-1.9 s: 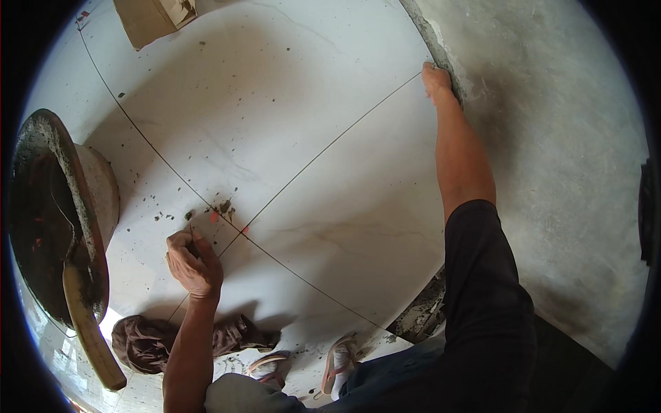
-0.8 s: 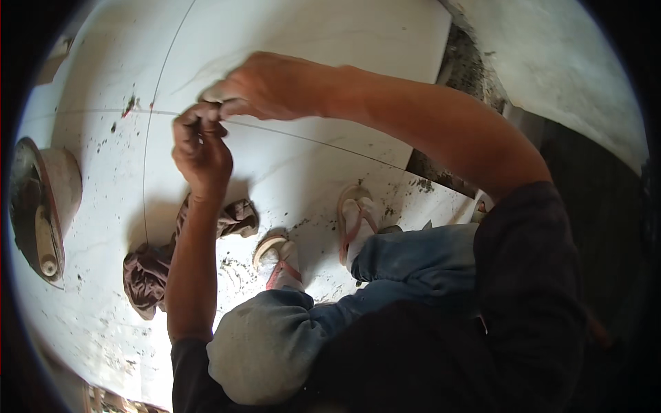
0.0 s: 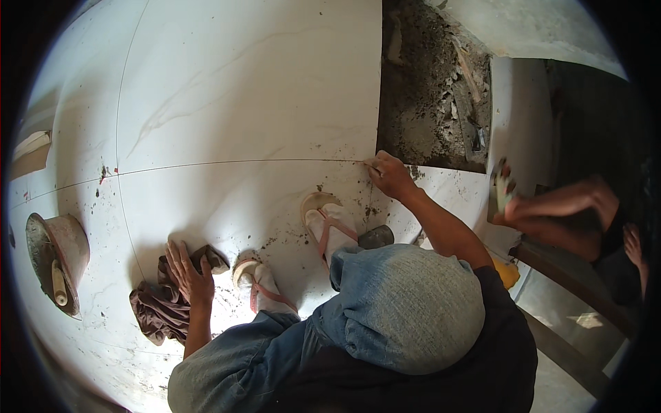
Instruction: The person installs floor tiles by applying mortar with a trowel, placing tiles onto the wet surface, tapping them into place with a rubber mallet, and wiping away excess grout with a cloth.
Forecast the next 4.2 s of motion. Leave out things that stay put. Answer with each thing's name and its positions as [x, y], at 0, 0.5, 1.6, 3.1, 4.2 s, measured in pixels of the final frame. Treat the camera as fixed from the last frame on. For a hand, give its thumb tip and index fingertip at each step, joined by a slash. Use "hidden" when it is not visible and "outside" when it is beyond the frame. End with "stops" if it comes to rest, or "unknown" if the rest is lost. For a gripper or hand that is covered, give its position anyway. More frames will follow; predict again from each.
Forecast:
rubber mallet with wooden handle: [376, 239] [376, 239] [376, 239] [405, 63] [447, 87]
right hand: [369, 170]/[367, 164] [362, 167]/[362, 165] [379, 270]/[385, 269] [408, 96]/[401, 112] [433, 106]/[425, 119]

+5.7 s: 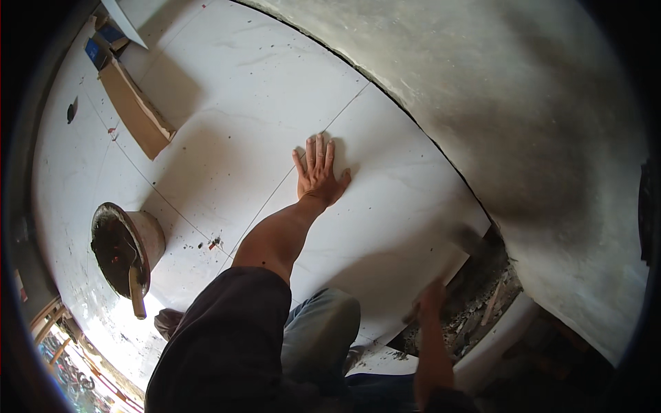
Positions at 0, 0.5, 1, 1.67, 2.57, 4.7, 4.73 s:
rubber mallet with wooden handle: [458, 258] [473, 242] [443, 233] [462, 227] [450, 327] [449, 345] [450, 347]
left hand: [346, 171]/[328, 140] [348, 173]/[334, 141] [345, 166]/[325, 140] [307, 229]/[284, 206] [287, 226]/[267, 203] [283, 234]/[279, 214] [279, 233]/[276, 213]
right hand: [450, 283]/[438, 296] [426, 266]/[418, 274] [420, 266]/[424, 264] [423, 241]/[422, 251] [436, 337]/[426, 346] [422, 359]/[425, 357] [422, 359]/[428, 354]

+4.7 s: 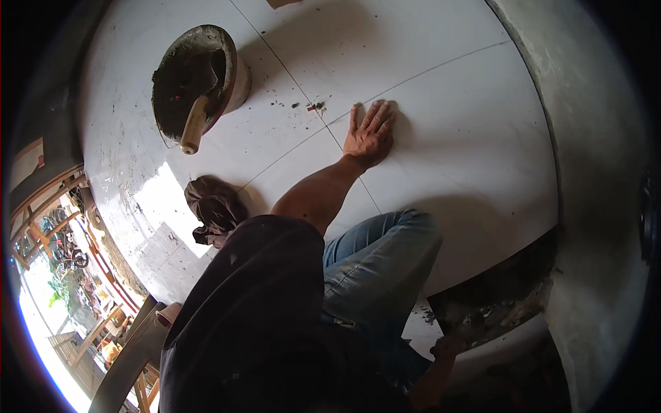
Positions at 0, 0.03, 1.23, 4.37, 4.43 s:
rubber mallet with wooden handle: [470, 332] [468, 334] [509, 330] hidden [463, 326]
left hand: [397, 131]/[404, 109] [395, 128]/[402, 107] [541, 88]/[537, 75] unknown
right hand: [440, 335]/[443, 334] [439, 335]/[445, 332] [496, 334]/[481, 336] [490, 319]/[485, 318] [494, 322]/[489, 321]

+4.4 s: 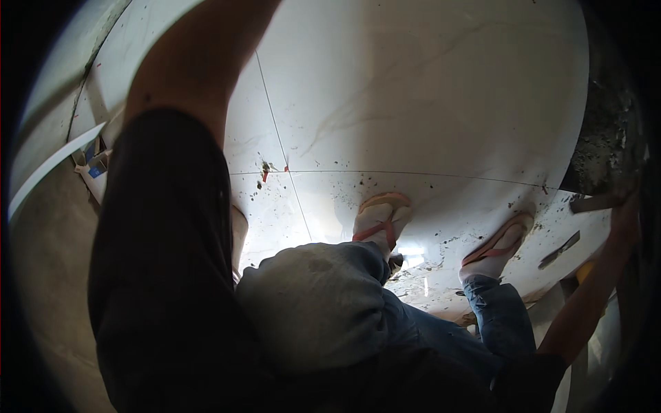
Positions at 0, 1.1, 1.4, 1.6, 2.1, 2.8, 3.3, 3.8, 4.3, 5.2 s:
rubber mallet with wooden handle: [609, 201] [489, 190] [520, 186] [544, 194] [513, 191] hidden [603, 268] [562, 269] [566, 258] [550, 262]
left hand: outside [322, 185]/[286, 182] [425, 198]/[402, 159] [398, 195]/[372, 164] [401, 203]/[388, 171] [504, 255]/[523, 237] [516, 182]/[555, 161] [530, 182]/[558, 162] [560, 121]/[575, 96] [464, 97]/[478, 56]
right hand: [635, 168]/[629, 168] [500, 203]/[511, 204] [520, 197]/[530, 203] [534, 200]/[542, 209] [507, 195]/[515, 199] [619, 276]/[607, 286] [582, 258]/[577, 261] [541, 261]/[540, 260] [544, 248]/[539, 251] [549, 247]/[557, 249]

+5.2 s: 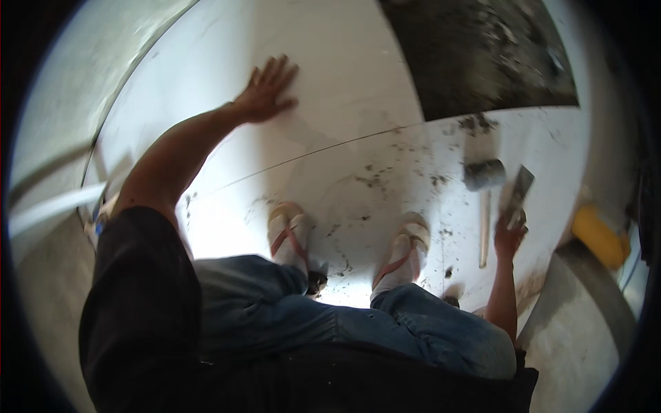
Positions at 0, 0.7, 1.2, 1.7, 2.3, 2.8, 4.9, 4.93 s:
metal putty knife: [518, 194] [394, 147] [372, 135] [363, 127] [366, 127] [364, 131] [461, 268] [461, 268]
left hand: [292, 102]/[290, 68] [295, 195]/[282, 171] [294, 197]/[283, 171] [294, 201]/[283, 173] [297, 201]/[286, 173] [296, 200]/[285, 172] [394, 136]/[398, 121] [394, 134]/[398, 115]
right hand: [508, 214]/[522, 213] [446, 165]/[439, 149] [424, 153]/[424, 142] [409, 153]/[411, 145] [409, 139]/[419, 133] [398, 142]/[405, 136] [475, 214]/[486, 216] [475, 214]/[485, 217]

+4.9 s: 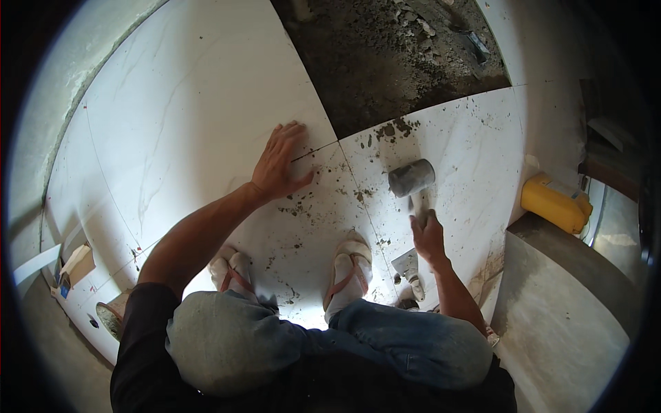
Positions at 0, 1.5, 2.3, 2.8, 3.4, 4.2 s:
rubber mallet with wooden handle: [415, 197] [397, 84] [457, 127] outside outside [98, 52]
left hand: [306, 158]/[306, 139] [268, 19]/[273, 11] [199, 238]/[200, 207] [168, 188]/[144, 172] [141, 181]/[123, 189] unknown
right hand: [410, 215]/[422, 215] [371, 96]/[376, 100] [440, 131]/[439, 139] outside outside [133, 66]/[150, 66]

